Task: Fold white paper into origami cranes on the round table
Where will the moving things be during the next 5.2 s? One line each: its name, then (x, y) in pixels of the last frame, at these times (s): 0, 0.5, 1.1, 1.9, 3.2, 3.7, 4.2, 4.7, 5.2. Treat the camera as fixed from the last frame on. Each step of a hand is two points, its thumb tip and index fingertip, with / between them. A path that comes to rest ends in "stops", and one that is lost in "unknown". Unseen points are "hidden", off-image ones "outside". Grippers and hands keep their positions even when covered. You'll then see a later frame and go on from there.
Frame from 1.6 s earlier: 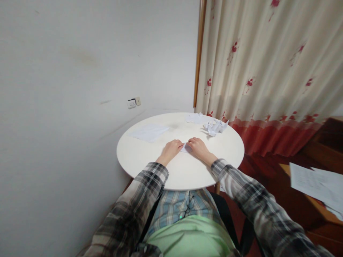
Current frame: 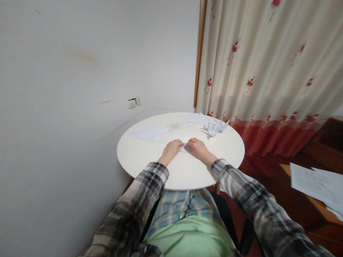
left hand: (182, 146)/(184, 146) (182, 147)/(184, 147) (180, 148)/(183, 146) (179, 148)/(181, 147) (174, 145)/(175, 146) (174, 144)/(175, 144) (177, 142)/(178, 143) (184, 147)/(185, 145) (181, 146)/(183, 147)
right hand: (190, 147)/(188, 147) (190, 146)/(189, 147) (192, 146)/(189, 147) (194, 146)/(191, 146) (199, 145)/(196, 144) (198, 142)/(196, 143) (193, 143)/(192, 143) (190, 145)/(188, 145) (190, 146)/(188, 147)

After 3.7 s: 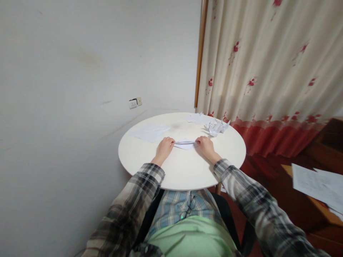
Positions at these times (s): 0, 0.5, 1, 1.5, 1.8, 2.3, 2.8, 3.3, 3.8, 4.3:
left hand: (173, 143)/(175, 144) (177, 142)/(178, 142) (184, 147)/(184, 145) (181, 146)/(182, 147) (181, 146)/(183, 146) (180, 147)/(184, 143) (178, 148)/(183, 146) (180, 148)/(183, 145) (179, 148)/(184, 146) (183, 149)/(185, 146)
right hand: (199, 142)/(196, 142) (193, 143)/(192, 143) (189, 145)/(188, 145) (190, 146)/(188, 147) (190, 146)/(188, 147) (190, 147)/(189, 149) (188, 147)/(184, 141) (188, 149)/(187, 148) (186, 150)/(187, 148) (185, 151)/(188, 147)

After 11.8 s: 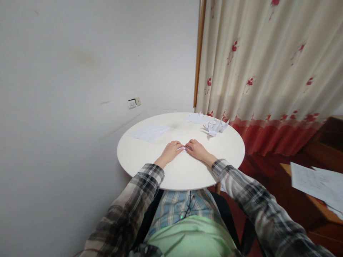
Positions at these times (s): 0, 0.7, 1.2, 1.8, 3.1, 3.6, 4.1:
right hand: (186, 149)/(186, 148) (186, 148)/(185, 148) (186, 148)/(185, 147) (187, 148)/(185, 148) (181, 156)/(181, 144) stops

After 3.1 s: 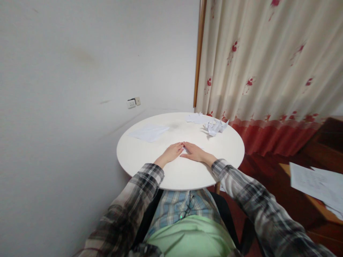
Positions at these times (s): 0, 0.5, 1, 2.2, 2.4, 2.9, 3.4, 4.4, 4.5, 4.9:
left hand: (183, 149)/(185, 146) (183, 149)/(185, 146) (180, 148)/(181, 144) (180, 143)/(179, 138) (183, 143)/(182, 139) (178, 141)/(175, 137) (172, 142)/(168, 138) (169, 142)/(166, 139) (169, 142)/(166, 139) (185, 145)/(185, 141)
right hand: (181, 156)/(181, 143) (181, 156)/(181, 144) (181, 156)/(182, 144) (181, 142)/(180, 145) (184, 139)/(184, 141) (182, 139)/(183, 139) (182, 141)/(186, 138) (192, 140)/(194, 139) stops

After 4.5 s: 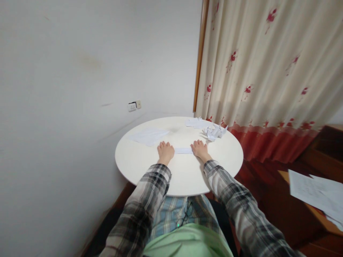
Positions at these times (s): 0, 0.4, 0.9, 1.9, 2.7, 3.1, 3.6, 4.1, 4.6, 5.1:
partly folded white paper: (183, 150) (186, 149) (187, 148) (177, 139) (185, 144) stops
left hand: (171, 146)/(168, 144) (186, 150)/(186, 146) (186, 151)/(186, 148) (177, 138)/(177, 137) (185, 145)/(186, 144) (184, 144)/(182, 142) (186, 145)/(183, 146) stops

